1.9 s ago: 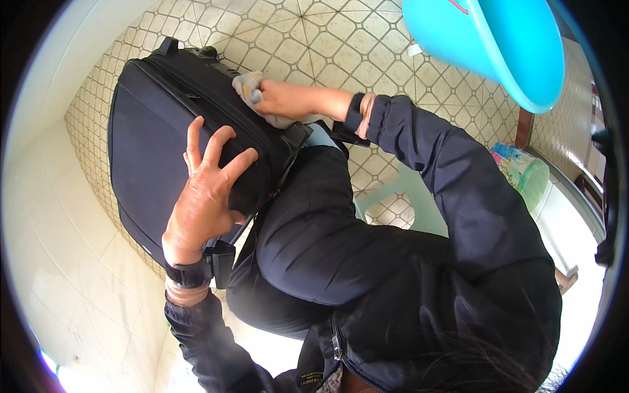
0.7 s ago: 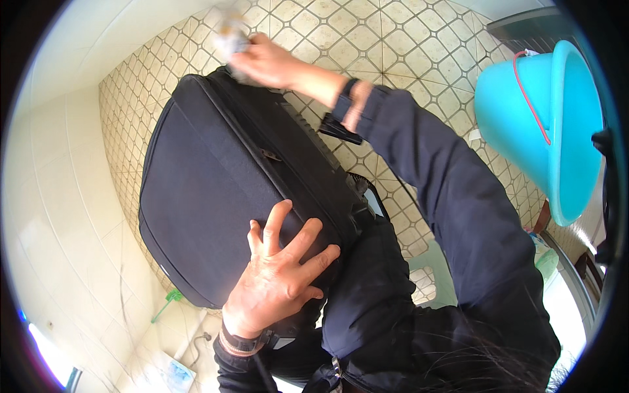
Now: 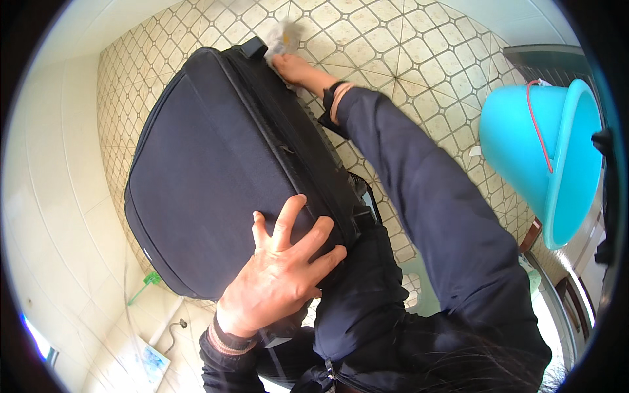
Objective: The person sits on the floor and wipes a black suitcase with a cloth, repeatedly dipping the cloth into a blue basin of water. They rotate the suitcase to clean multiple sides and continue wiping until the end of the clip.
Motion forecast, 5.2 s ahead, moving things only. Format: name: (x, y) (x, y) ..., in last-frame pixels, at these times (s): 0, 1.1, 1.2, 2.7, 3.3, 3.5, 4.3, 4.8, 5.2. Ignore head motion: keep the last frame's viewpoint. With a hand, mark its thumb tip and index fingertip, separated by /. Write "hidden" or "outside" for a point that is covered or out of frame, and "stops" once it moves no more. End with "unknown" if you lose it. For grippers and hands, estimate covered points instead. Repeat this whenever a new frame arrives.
black suitcase: (236, 167) (223, 193) (225, 193) (245, 223) (282, 271) (282, 287) (303, 262) (296, 216) (276, 193)
white cloth with yellow marks: (282, 41) (295, 62) (293, 63) (475, 186) (429, 216) (443, 219) (319, 98) (491, 125) (470, 136)
left hand: (311, 292)/(341, 252) (166, 252)/(169, 249) (166, 250)/(170, 248) (206, 323)/(157, 308) (134, 378)/(115, 363) (152, 370)/(125, 362) (210, 359)/(192, 359) (203, 319)/(186, 316) (200, 294)/(187, 289)
right hand: (270, 56)/(276, 58) (237, 86)/(263, 60) (239, 84)/(261, 59) (445, 190)/(452, 167) (408, 218)/(411, 206) (430, 223)/(430, 207) (339, 147)/(331, 74) (486, 154)/(487, 128) (463, 178)/(476, 155)

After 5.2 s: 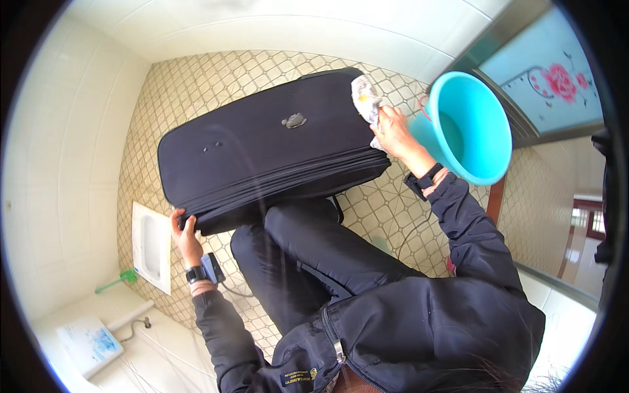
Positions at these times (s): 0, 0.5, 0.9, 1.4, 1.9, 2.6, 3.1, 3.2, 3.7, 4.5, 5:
black suitcase: (273, 149) (250, 156) (258, 151) (251, 152) (262, 148) (257, 152) (235, 153) (241, 155) (258, 166) (256, 173) (254, 168)
white cloth with yellow marks: (368, 103) (281, 73) (205, 136) (283, 67) (367, 93) (335, 56) (308, 68) (316, 81) (320, 110) (238, 143) (223, 160)
left hand: (192, 218)/(183, 211) (204, 220)/(194, 214) (203, 223)/(193, 216) (201, 224)/(192, 218) (188, 223)/(181, 219) (167, 171)/(159, 167) (164, 214)/(147, 204) (170, 221)/(154, 213) (192, 241)/(178, 231) (200, 251)/(190, 238) (204, 253)/(193, 241)
right hand: (371, 126)/(375, 114) (263, 109)/(280, 95) (211, 162)/(202, 141) (291, 76)/(289, 60) (346, 71)/(349, 77) (302, 50)/(308, 54) (316, 82)/(308, 66) (327, 100)/(318, 77) (328, 131)/(328, 109) (255, 155)/(250, 132) (222, 194)/(219, 175)

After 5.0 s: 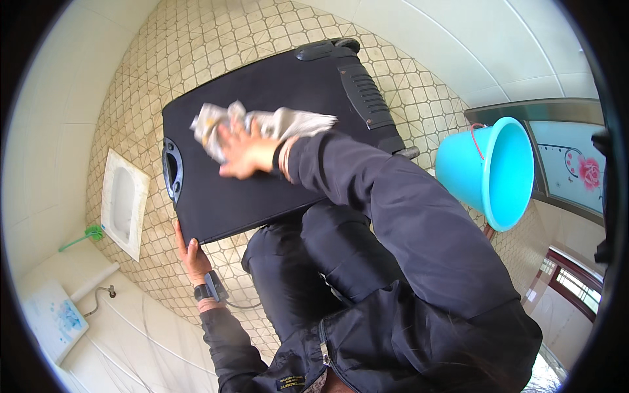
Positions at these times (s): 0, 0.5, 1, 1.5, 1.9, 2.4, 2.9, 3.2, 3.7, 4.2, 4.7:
black suitcase: (270, 142) (269, 141) (287, 141) (272, 137) (272, 135) (280, 134) (272, 136) (282, 137) (270, 141) (259, 147) (253, 146)
white cloth with yellow marks: (236, 126) (270, 78) (396, 120) (379, 128) (373, 165) (397, 125) (347, 129) (350, 102) (383, 96) (298, 85) (210, 130)
left hand: (193, 241)/(178, 220) (200, 241)/(183, 220) (198, 239)/(182, 218) (193, 236)/(178, 216) (192, 236)/(178, 216) (193, 236)/(179, 215) (198, 236)/(182, 216) (202, 238)/(185, 217) (207, 240)/(187, 219) (209, 239)/(186, 216) (213, 242)/(191, 214)
right hand: (228, 172)/(226, 143) (286, 95)/(284, 69) (383, 106)/(381, 115) (370, 162)/(369, 157) (398, 179)/(389, 168) (398, 134)/(395, 132) (337, 167)/(332, 156) (363, 122)/(354, 100) (356, 55)/(366, 64) (305, 107)/(301, 81) (217, 150)/(207, 124)

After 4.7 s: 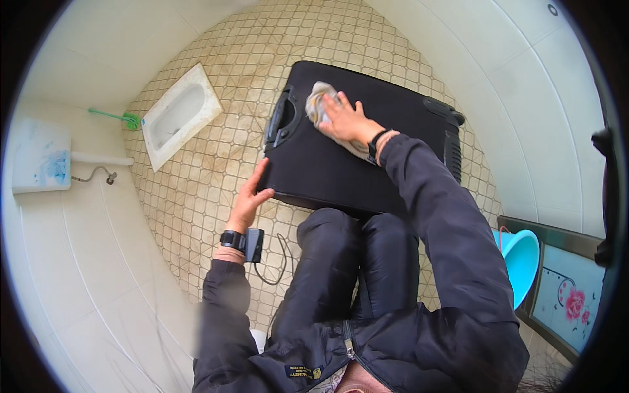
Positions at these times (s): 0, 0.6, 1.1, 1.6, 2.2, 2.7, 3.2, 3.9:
black suitcase: (359, 142) (366, 146) (376, 155) (386, 146) (460, 159) (523, 194) (536, 214) (513, 188)
white cloth with yellow marks: (324, 108) (381, 194) (436, 260) (429, 244) (431, 257) (503, 286) (522, 296) (548, 230)
left hand: (273, 194)/(267, 159) (280, 132)/(268, 132) (269, 127)/(260, 129) (277, 104)/(269, 102) (534, 152)/(515, 128) (497, 181)/(533, 129) (511, 182)/(518, 162) (480, 219)/(526, 195)
right hand: (321, 126)/(322, 102) (399, 208)/(376, 206) (444, 225)/(460, 226) (455, 220)/(441, 221) (450, 230)/(452, 227) (531, 272)/(529, 258) (539, 284)/(549, 270) (570, 208)/(566, 210)

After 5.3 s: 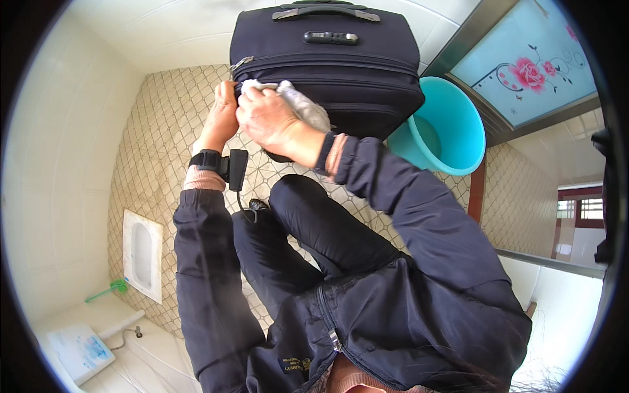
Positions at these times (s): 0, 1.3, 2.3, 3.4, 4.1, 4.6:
black suitcase: (326, 77) (307, 77) (290, 83) (292, 82) (286, 85) (293, 76)
white cloth with yellow marks: (300, 106) (332, 111) (283, 118) (276, 121) (280, 131) (304, 131)
left hand: (242, 103)/(237, 83) (278, 120)/(268, 106) (281, 128)/(278, 122) (282, 127)/(280, 120) (283, 125)/(278, 121) (278, 123)/(274, 119)
right hand: (249, 118)/(252, 110) (343, 113)/(335, 99) (310, 119)/(292, 114) (295, 120)/(285, 114) (300, 116)/(287, 107) (324, 106)/(312, 96)

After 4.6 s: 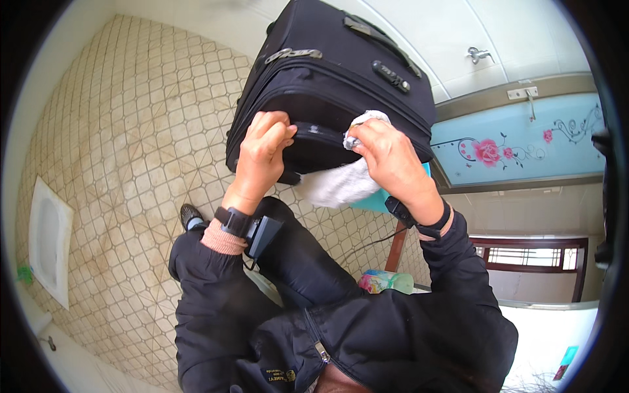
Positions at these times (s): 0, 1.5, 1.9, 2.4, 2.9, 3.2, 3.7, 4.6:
black suitcase: (332, 93) (312, 107) (303, 100) (306, 73) (315, 73) (312, 69) (315, 67) (312, 76)
white cloth with yellow marks: (346, 167) (412, 180) (357, 151) (335, 124) (250, 179) (400, 165) (389, 178) (389, 178)
left hand: (284, 136)/(288, 131) (255, 116)/(258, 98) (267, 124)/(261, 114) (283, 115)/(302, 41) (273, 97)/(298, 41) (261, 92)/(293, 41) (269, 106)/(304, 48) (187, 86)/(200, 50)
right hand: (355, 141)/(351, 127) (424, 147)/(418, 146) (394, 116)/(391, 119) (347, 123)/(339, 122) (268, 161)/(252, 162) (420, 169)/(412, 154) (376, 174)/(377, 157) (390, 167)/(401, 136)

